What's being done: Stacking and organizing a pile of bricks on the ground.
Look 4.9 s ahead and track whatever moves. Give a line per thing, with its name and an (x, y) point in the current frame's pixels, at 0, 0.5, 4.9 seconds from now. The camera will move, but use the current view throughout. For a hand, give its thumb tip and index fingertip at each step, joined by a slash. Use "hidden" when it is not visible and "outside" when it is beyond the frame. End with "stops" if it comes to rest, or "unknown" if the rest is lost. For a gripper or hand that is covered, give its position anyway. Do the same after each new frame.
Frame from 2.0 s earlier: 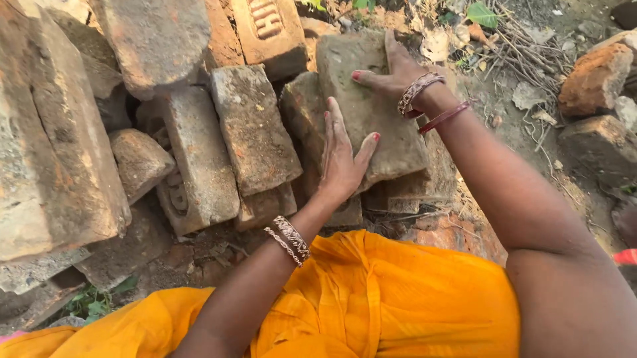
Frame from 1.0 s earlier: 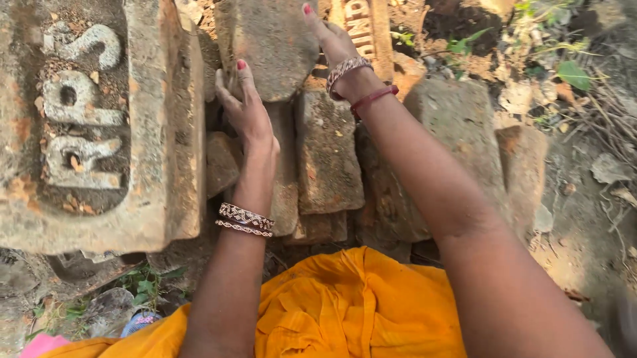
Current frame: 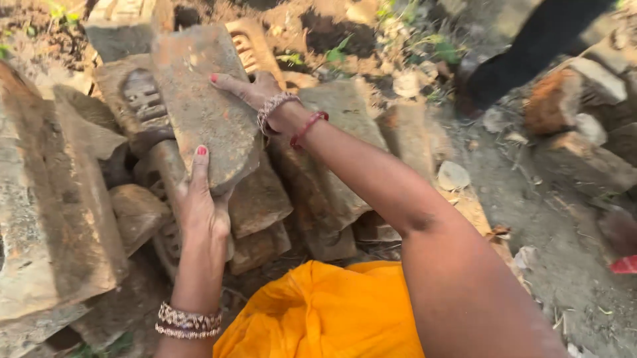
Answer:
gray-orange brick with a rounded corner: (207, 104) (268, 148) (286, 152)
brick with white RPS lettering: (30, 199) (30, 199) (15, 206)
left hand: (202, 155)/(205, 153) (201, 61)/(134, 38) unknown
right hand: (216, 84)/(237, 87) (218, 107)/(237, 86) (46, 178)/(104, 104)

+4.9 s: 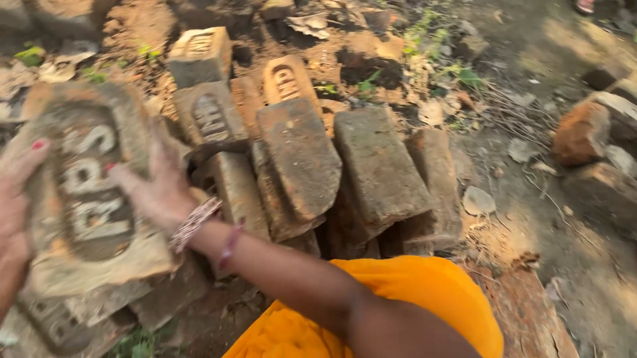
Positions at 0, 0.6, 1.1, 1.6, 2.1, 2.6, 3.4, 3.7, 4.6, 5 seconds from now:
brick with white RPS lettering: (95, 184) (251, 131) (236, 146) stops
tan HIND brick: hidden (78, 179) (78, 179) (72, 182) (76, 191) (114, 160) (85, 172) stops
pale mortar-coated brick: (105, 301) (105, 301) (105, 301) (105, 301) (105, 301) (105, 301) (105, 301) (14, 251) outside outside
right hand: (110, 170)/(154, 116) (256, 83)/(250, 71) (156, 119)/(187, 83) (86, 179)/(149, 150) (95, 180)/(152, 155) (89, 87)/(132, 39) (59, 222)/(79, 171) (41, 224)/(79, 179) outside outside/(3, 266)

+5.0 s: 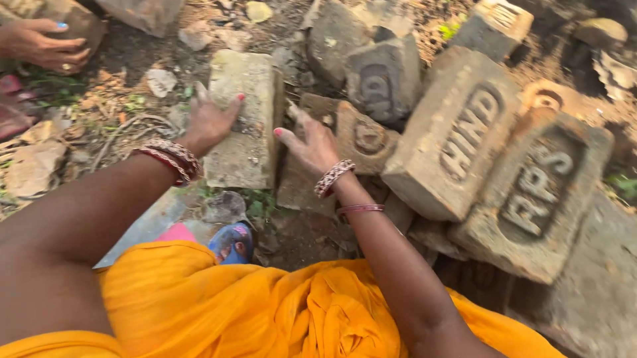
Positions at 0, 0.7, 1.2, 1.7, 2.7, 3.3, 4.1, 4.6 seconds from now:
tan HIND brick: (458, 134) (458, 134) (465, 133) (474, 131) (420, 190) (404, 181) (367, 105) (309, 100)
pale mortar-coated brick: (242, 117) (267, 75) stops
small tan brick fragment: (365, 137) (386, 143) (370, 147) (359, 135) (365, 121) stops
left hand: (242, 102)/(202, 91) (374, 180)/(401, 106) (360, 181)/(383, 125) (316, 159)/(375, 111) (397, 139)/(385, 128) (392, 137)/(355, 137) (351, 47)/(329, 37) (300, 79)/(268, 29)
right hand: (277, 131)/(294, 106) (444, 75)/(468, 48) (407, 119)/(441, 90) (460, 63)/(514, 43) (385, 132)/(413, 112) (412, 124)/(461, 111) (422, 47)/(439, 51) (327, 81)/(353, 61)

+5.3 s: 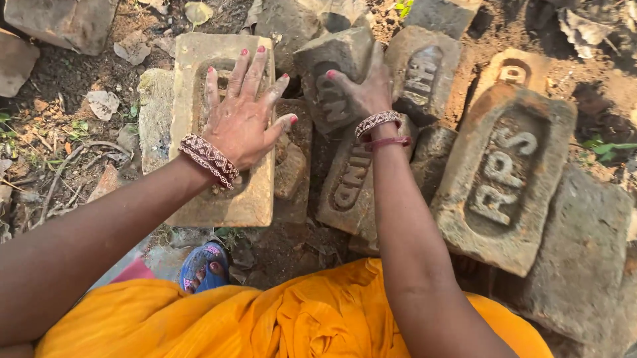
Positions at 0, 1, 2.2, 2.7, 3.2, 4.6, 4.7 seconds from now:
gray-orange brick with a rounded corner: hidden hidden hidden hidden (521, 184) (498, 202) (501, 201)
brick with white RPS lettering: (505, 177) (505, 177) (511, 183) (476, 201) (323, 138) (348, 181) (348, 181)
gray half brick marked ND: (336, 80) (348, 138) (391, 167) stops
left hand: (291, 120)/(283, 77) (300, 117)/(301, 76) (498, 149)/(445, 151) (463, 150)/(421, 157) (352, 35)/outside (482, 203)/(439, 172) (487, 205)/(442, 171)
right hand: (330, 73)/(384, 39) (355, 114)/(384, 105) (572, 98)/(552, 109) (516, 109)/(506, 108) (350, 22)/(362, 18) (531, 125)/(517, 139) (535, 125)/(521, 139)

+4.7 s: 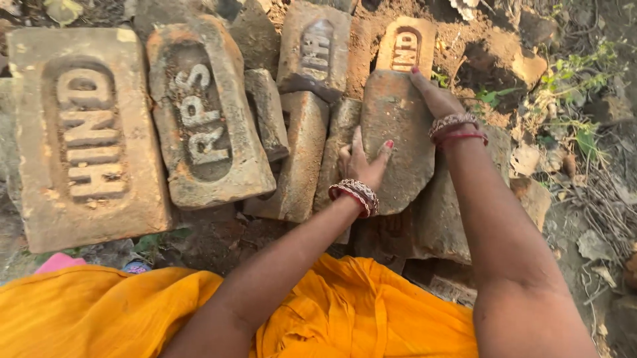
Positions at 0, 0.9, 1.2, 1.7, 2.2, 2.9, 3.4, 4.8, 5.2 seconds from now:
gray-orange brick with a rounded corner: (398, 137) (249, 32) (178, 66) (171, 97) stops
plain greenish-gray brick: (458, 199) (458, 199) (458, 199) (458, 199) (463, 159) (440, 150) (340, 129) (342, 121) (342, 121)
brown RPS brick: hidden hidden hidden hidden (393, 149) (393, 149) (393, 149) (413, 188) (465, 158)
left hand: (392, 146)/(353, 126) outside (227, 50)/outside (429, 163)/(410, 107) (459, 182)/(411, 158) (453, 173)/(395, 154) (446, 147)/(379, 87) (400, 207)/(372, 214) (434, 186)/(398, 190)
right hand: (414, 69)/(411, 86) outside (198, 4)/outside (446, 30)/(452, 29) (484, 108)/(476, 121) (452, 75)/(448, 89) (384, 76)/(381, 89) (393, 160)/(427, 114) (458, 125)/(534, 46)

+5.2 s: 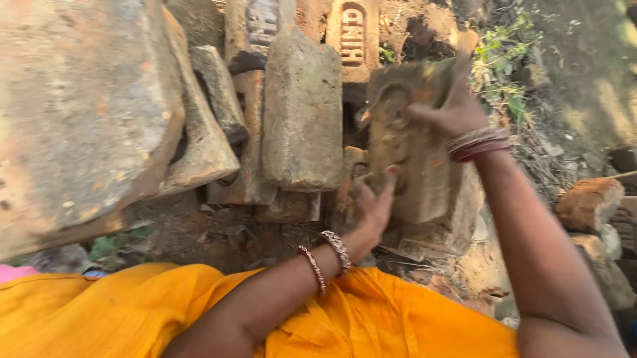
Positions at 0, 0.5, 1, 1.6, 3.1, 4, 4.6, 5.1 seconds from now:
brown RPS brick: (413, 144) (302, 73) (256, 71) (256, 71) (256, 71) (256, 71) (256, 71) hidden
plain brown brick with an orange patch: (460, 209) (460, 209) (460, 209) (460, 209) (447, 210) (454, 216) (428, 23) outside
left hand: (388, 172)/(356, 178) (314, 108)/(254, 68) (412, 122)/(367, 29) (414, 48)/(435, 34) (389, 224)/(372, 230) (417, 220)/(409, 231) (362, 120)/(319, 109) outside
right hand: (406, 115)/(465, 42) outside (306, 30)/(334, 7) (543, 13)/(526, 31) (456, 161)/(489, 165) (457, 177)/(499, 165) outside outside

